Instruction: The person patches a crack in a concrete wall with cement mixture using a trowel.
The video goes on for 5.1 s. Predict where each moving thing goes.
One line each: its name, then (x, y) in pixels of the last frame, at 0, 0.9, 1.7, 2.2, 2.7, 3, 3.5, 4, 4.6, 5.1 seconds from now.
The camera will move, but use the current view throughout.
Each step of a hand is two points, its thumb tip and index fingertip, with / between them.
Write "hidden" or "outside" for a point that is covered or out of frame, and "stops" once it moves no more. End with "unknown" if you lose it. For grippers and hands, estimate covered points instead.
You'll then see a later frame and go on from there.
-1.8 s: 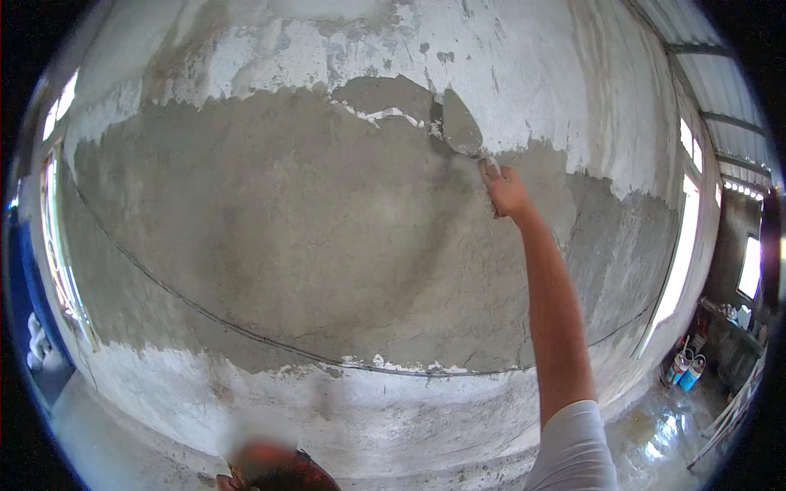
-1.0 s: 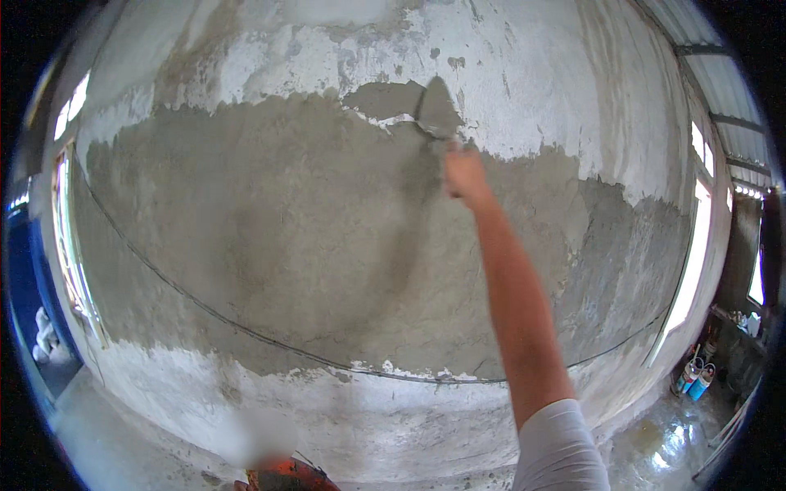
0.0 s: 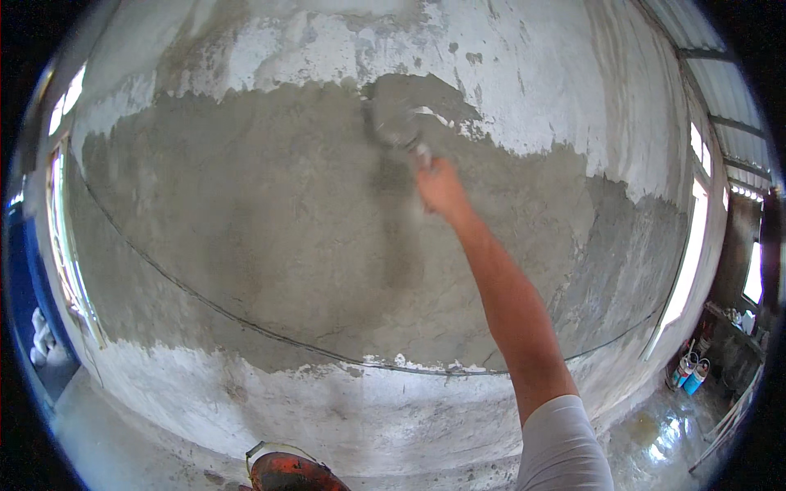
pointed metal trowel: (403, 133) (411, 289) (393, 450) (371, 479) outside outside (436, 433) (467, 394) (468, 140) (520, 184)
orange cement bucket: (295, 475) (323, 488) (338, 468) (343, 474) (368, 473) (384, 474) (405, 446) (427, 434) (401, 433) (366, 450)
left hand: outside (281, 490)/(271, 490) (296, 459)/(282, 458) (300, 471)/(286, 470) (331, 466)/(319, 465) (347, 463)/(335, 459) (362, 439)/(345, 435) (379, 426)/(364, 426) (358, 429)/(341, 428) (327, 453)/(308, 450)
right hand: (415, 168)/(421, 179) (454, 329)/(466, 307) (432, 481)/(427, 480) (416, 489)/(398, 473) (401, 489)/(398, 487) outside (476, 461)/(470, 459) (512, 421)/(504, 409) (500, 176)/(502, 164) (547, 216)/(548, 205)

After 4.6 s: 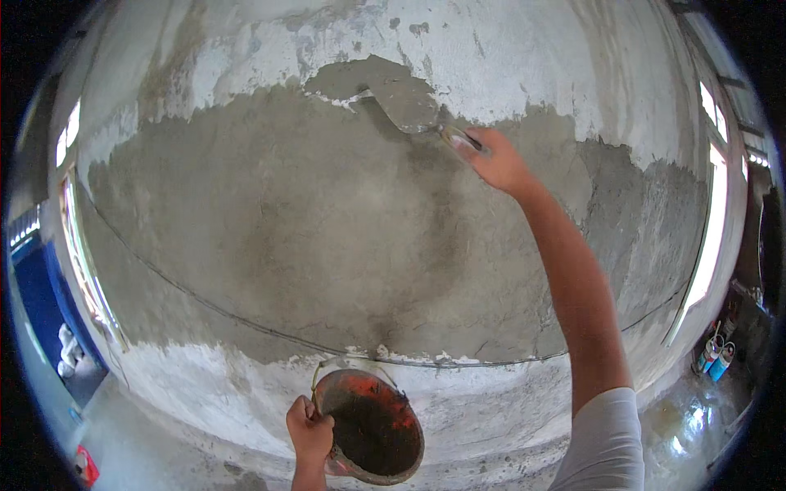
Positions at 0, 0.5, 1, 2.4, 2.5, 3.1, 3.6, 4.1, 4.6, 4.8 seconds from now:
pointed metal trowel: (420, 115) (496, 156) (459, 144) outside (435, 478) (413, 450) (445, 438) (398, 444) (424, 457) (424, 429)
orange cement bucket: (368, 426) (339, 440) (342, 448) (309, 415) (316, 417) (352, 427) (336, 419) (355, 424) (313, 429) (324, 438)
left hand: (327, 419)/(307, 417) (302, 441)/(282, 435) (297, 445)/(277, 445) (272, 413)/(259, 415) (272, 415)/(257, 417) (313, 419)/(295, 418) (294, 412)/(279, 411) (318, 420)/(300, 420) (268, 429)/(252, 431) (283, 431)/(267, 430)
right hand: (459, 149)/(466, 135) (529, 189)/(531, 177) (486, 192)/(494, 187) outside outside outside/(430, 488) (441, 477)/(450, 472) (395, 479)/(408, 464) outside/(439, 483) (457, 461)/(455, 441)

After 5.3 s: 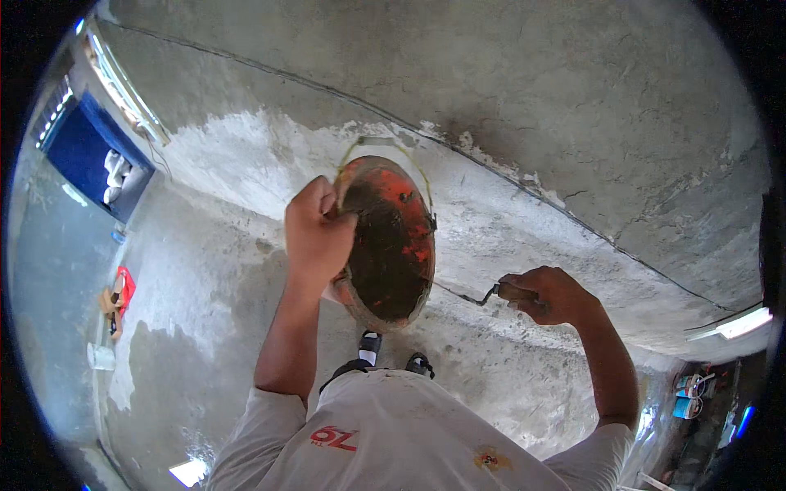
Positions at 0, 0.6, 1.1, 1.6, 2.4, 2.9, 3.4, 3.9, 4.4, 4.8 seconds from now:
pointed metal trowel: (473, 297) (427, 314) (652, 98) hidden hidden hidden (648, 17) (563, 156) (420, 310) (400, 290)
orange cement bucket: (382, 242) (382, 247) (386, 239) (361, 235) (362, 242) (341, 248) (356, 251) (362, 260) (379, 264) (387, 270)
left hand: (338, 214)/(323, 214) (351, 207)/(340, 201) (341, 220)/(322, 224) (321, 224)/(308, 234) (320, 235)/(307, 238) (304, 246)/(302, 249) (315, 241)/(306, 246) (319, 245)/(305, 251) (334, 258)/(317, 257) (351, 265)/(335, 264)
right hand: (515, 305)/(505, 282) (476, 331)/(459, 342) (671, 186)/(638, 168) unknown

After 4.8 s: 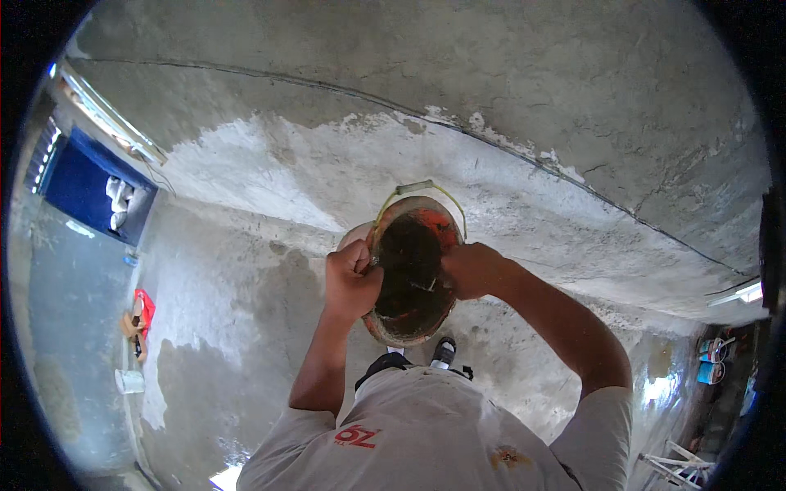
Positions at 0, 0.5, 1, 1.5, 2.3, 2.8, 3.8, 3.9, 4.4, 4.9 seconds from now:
pointed metal trowel: (424, 285) (418, 287) (511, 213) (644, 21) (611, 14) hidden hidden hidden hidden hidden
orange cement bucket: (409, 270) (418, 264) (437, 222) (450, 197) (439, 195) (420, 225) (404, 234) (407, 235) (391, 233) (369, 236)
left hand: (371, 268)/(355, 270) (377, 251)/(361, 248) (387, 203)/(360, 204) (400, 173)/(381, 176) (397, 177)/(383, 181) (378, 210)/(369, 213) (359, 230)/(343, 234) (359, 232)/(343, 234) (348, 237)/(333, 240) (327, 238)/(327, 232)
right hand: (455, 287)/(458, 281) (459, 293)/(454, 306) (559, 251)/(535, 256) (697, 107)/(663, 99) (686, 104)/(647, 102) unknown

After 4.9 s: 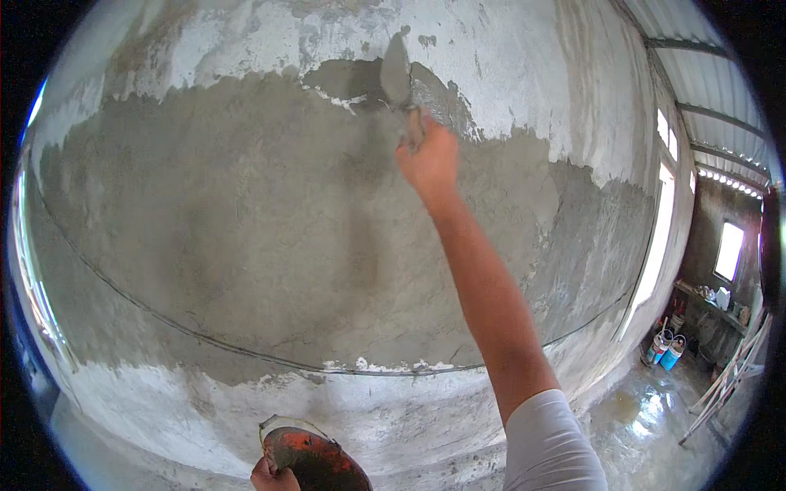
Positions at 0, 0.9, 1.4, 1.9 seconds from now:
pointed metal trowel: (400, 88) (436, 114) (474, 108) (303, 119)
orange cement bucket: (316, 463) (320, 458) (316, 462) (282, 465)
left hand: (283, 470)/(280, 466) (285, 467)/(284, 467) (281, 469)/(280, 467) (250, 477)/(249, 471)
right hand: (405, 145)/(423, 111) (445, 169)/(448, 138) (473, 165)/(488, 138) (316, 179)/(328, 135)

